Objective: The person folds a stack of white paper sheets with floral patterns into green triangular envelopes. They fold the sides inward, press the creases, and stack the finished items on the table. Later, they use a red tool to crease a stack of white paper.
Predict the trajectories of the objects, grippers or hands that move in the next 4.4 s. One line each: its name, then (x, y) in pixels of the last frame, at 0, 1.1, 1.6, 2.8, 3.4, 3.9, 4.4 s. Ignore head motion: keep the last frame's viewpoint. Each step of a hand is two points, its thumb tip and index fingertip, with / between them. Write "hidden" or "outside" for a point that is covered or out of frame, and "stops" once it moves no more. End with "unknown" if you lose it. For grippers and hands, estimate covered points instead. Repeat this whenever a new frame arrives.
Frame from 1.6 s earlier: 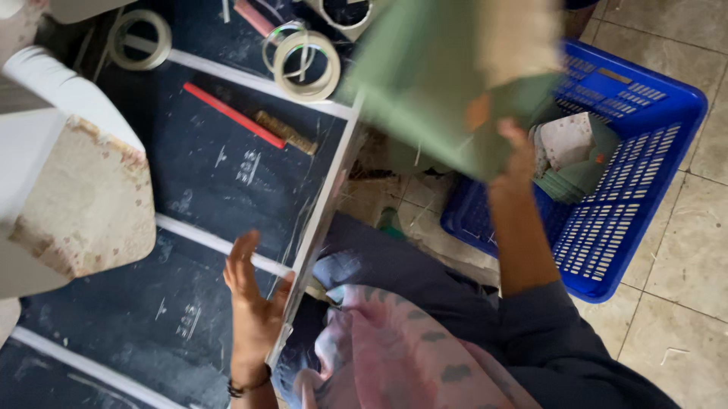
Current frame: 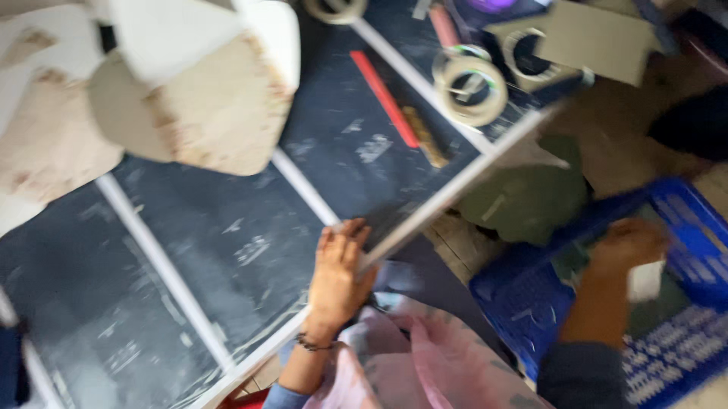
stack of white floral envelope sheets: (205, 74) (205, 74) (205, 74) (207, 75) (210, 76) (254, 180) (260, 181)
left hand: (377, 264)/(368, 229) (159, 293)/(153, 275) (149, 175)/(137, 183) (151, 147)/(124, 154) (161, 138)/(126, 122) (185, 233)/(132, 215) (283, 175)/(244, 148)
right hand: (651, 229)/(643, 230) (278, 1)/outside (231, 180)/(230, 178) (303, 48)/(319, 30) (273, 56)/(271, 28) (337, 151)/(334, 124) (342, 144)/(337, 111)

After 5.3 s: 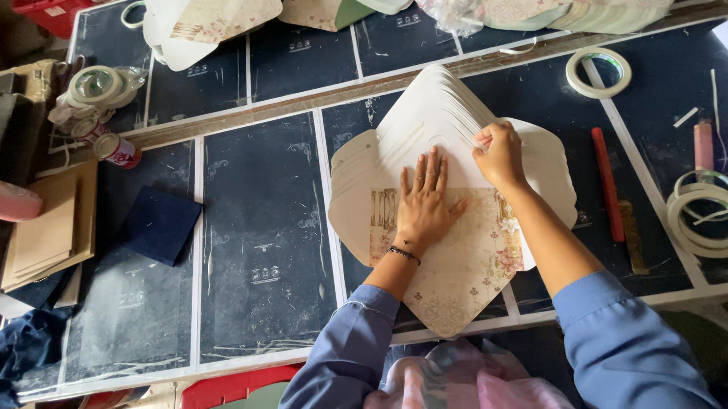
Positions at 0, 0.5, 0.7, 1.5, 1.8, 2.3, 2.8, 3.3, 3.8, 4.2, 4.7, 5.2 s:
stack of white floral envelope sheets: (444, 195) (445, 195) (446, 195) (444, 196) (446, 198) (446, 202) (446, 203) (447, 201) (444, 193) (446, 180) (445, 185) (439, 185)
red stick creasing tool: (607, 184) (607, 184) (607, 184) (607, 184) (607, 184) (607, 184) (607, 184) (607, 184) (607, 184) (607, 184) (627, 126) (551, 134)
left hand: (467, 205)/(444, 160) (465, 202)/(445, 158) (465, 203)/(445, 159) (464, 202)/(443, 161) (465, 208)/(443, 167) (467, 214)/(445, 172) (472, 204)/(451, 167) (476, 204)/(453, 156) (471, 196)/(451, 147) (470, 185)/(447, 139) (469, 186)/(435, 137) (469, 190)/(437, 142)
right hand: (476, 150)/(478, 141) (486, 149)/(482, 140) (487, 152)/(481, 144) (474, 144)/(476, 143) (474, 150)/(471, 145) (471, 155)/(470, 151) (455, 103)/(475, 81) (438, 114)/(458, 100) (436, 100)/(453, 91) (549, 90)/(558, 93) (613, 115)/(611, 97) (470, 125)/(470, 111)

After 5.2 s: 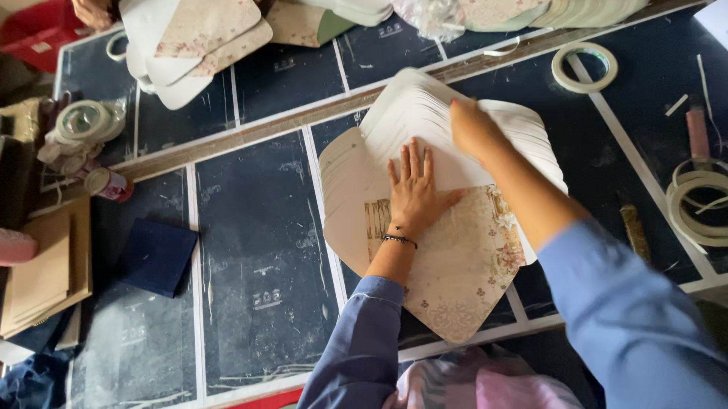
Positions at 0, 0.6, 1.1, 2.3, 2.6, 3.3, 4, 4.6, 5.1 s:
stack of white floral envelope sheets: (435, 197) (435, 207) (437, 215) (443, 224) (440, 226) (444, 223) (446, 232) (449, 235) (447, 238)
red stick creasing tool: (543, 136) (470, 150) (458, 104) (430, 173) (383, 118) (373, 148) (473, 218) (497, 304) (499, 215)
left hand: (465, 198)/(429, 151) (466, 211)/(429, 162) (469, 221)/(433, 171) (469, 244)/(434, 190) (469, 244)/(433, 194) (456, 240)/(434, 210) (477, 258)/(436, 205) (474, 260)/(436, 210) (472, 255)/(436, 209)
right hand: (461, 130)/(459, 117) (462, 144)/(461, 127) (459, 112)/(457, 104) (434, 176)/(422, 162) (381, 125)/(387, 128) (368, 151)/(375, 154) (475, 215)/(470, 181) (480, 289)/(484, 255) (489, 218)/(496, 215)

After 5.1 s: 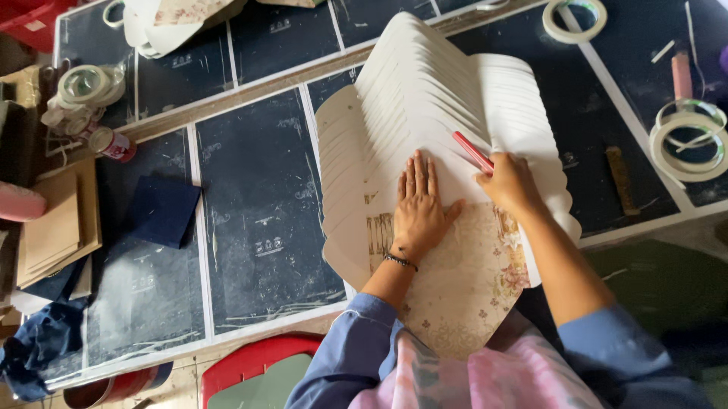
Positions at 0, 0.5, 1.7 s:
red stick creasing tool: (491, 167) (497, 168) (501, 140)
left hand: (464, 206)/(430, 163) (461, 198)/(430, 155) (438, 134)/(413, 106)
right hand: (483, 174)/(489, 172) (479, 165)/(482, 167) (487, 131)/(478, 125)

